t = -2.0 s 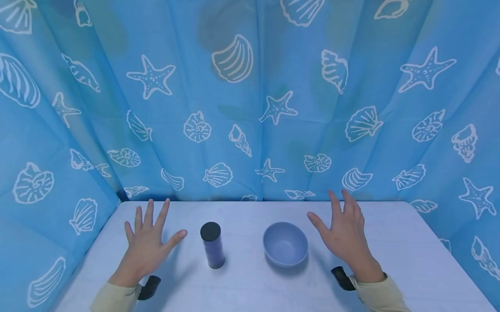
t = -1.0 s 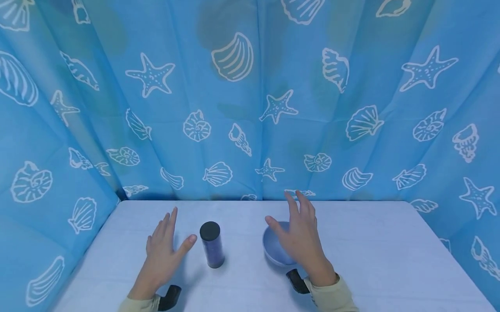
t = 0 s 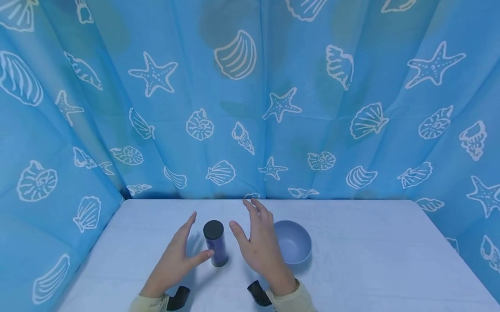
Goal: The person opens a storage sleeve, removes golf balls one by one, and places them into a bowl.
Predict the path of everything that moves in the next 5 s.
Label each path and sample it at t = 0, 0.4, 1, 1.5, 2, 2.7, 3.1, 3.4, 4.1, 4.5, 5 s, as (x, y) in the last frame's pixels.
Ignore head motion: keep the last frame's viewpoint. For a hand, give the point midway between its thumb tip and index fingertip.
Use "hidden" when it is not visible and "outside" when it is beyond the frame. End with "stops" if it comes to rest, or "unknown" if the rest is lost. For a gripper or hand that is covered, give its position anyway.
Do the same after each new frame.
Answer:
clear plastic storage tube: (217, 249) (217, 249) (214, 248) (214, 247) (213, 247) (209, 248) (207, 246) stops
blue golf ball: (218, 251) hidden hidden hidden hidden hidden hidden hidden (201, 249) stops
left hand: (211, 226) (218, 230) (222, 234) (223, 239) (223, 237) (222, 236) (222, 236) (221, 235) stops
right hand: (241, 208) (231, 213) (219, 219) (217, 223) stops

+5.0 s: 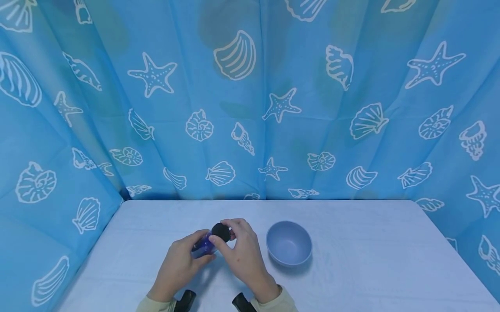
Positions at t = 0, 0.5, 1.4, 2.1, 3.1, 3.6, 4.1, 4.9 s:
black round tube cap: (221, 232) (220, 232) (220, 232) (222, 230) (229, 225) (232, 226) (233, 229) (233, 239)
right hand: (220, 224) (220, 225) (220, 224) (221, 221) (229, 217) (232, 217) (233, 221) (233, 232)

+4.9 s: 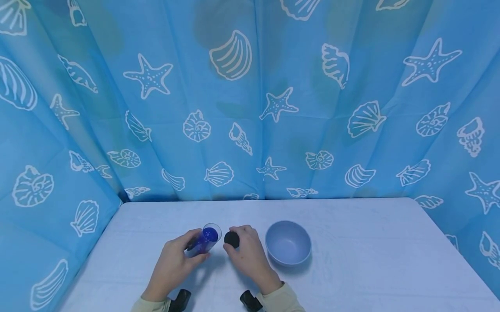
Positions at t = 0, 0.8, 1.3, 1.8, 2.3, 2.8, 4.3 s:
black round tube cap: (232, 239) (232, 247) (232, 249) (232, 250) stops
right hand: (232, 232) (233, 241) (232, 245) (232, 246) (230, 235) (232, 223) (227, 221)

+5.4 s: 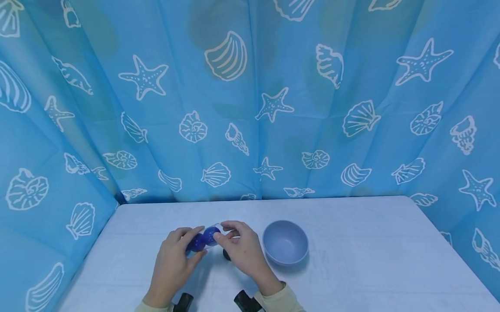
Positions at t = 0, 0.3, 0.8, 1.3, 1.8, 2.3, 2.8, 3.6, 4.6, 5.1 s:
clear plastic storage tube: (198, 241) (197, 241) (195, 240) (192, 238) (188, 237) (188, 237) (188, 237) (189, 241) (196, 243) (197, 243)
blue golf ball: (212, 236) (212, 235) (211, 235) (208, 236) (206, 237) (209, 239) (217, 237) (220, 236) (229, 228) (239, 227)
blue golf ball: (198, 243) (197, 241) (195, 240) (190, 238) (187, 237) (192, 238) (199, 238) (200, 240) (193, 244) (195, 244)
left hand: (210, 235) (210, 234) (208, 233) (205, 234) (202, 233) (199, 233) (200, 234) (202, 236) (206, 238) (206, 238)
right hand: (223, 223) (223, 223) (224, 224) (225, 225) (222, 227) (220, 231) (221, 229) (223, 227) (232, 221) (241, 219)

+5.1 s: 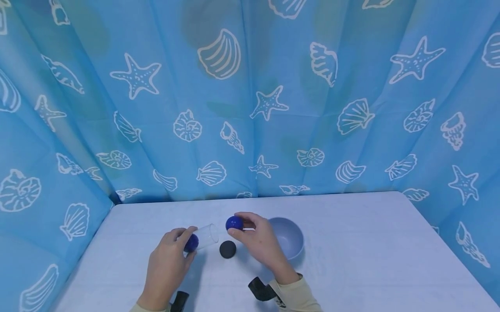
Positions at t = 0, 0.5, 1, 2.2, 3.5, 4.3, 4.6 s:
blue golf ball: (234, 225) (252, 223) (266, 221) (272, 228) hidden hidden hidden
right hand: (236, 218) (253, 216) (266, 215) (271, 223) unknown

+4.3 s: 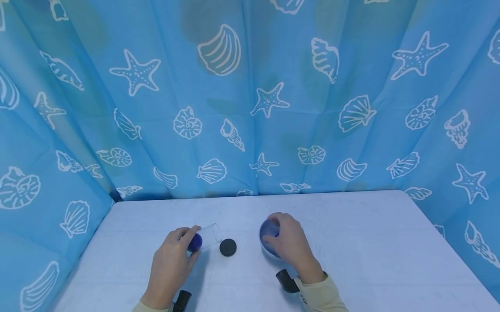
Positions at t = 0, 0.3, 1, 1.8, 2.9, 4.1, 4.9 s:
blue golf ball: (195, 242) (195, 242) (194, 241) (198, 242) (201, 242) (198, 241) (224, 241)
right hand: (270, 225) (266, 221) (256, 215) (243, 218) (234, 224) (230, 230) (230, 231)

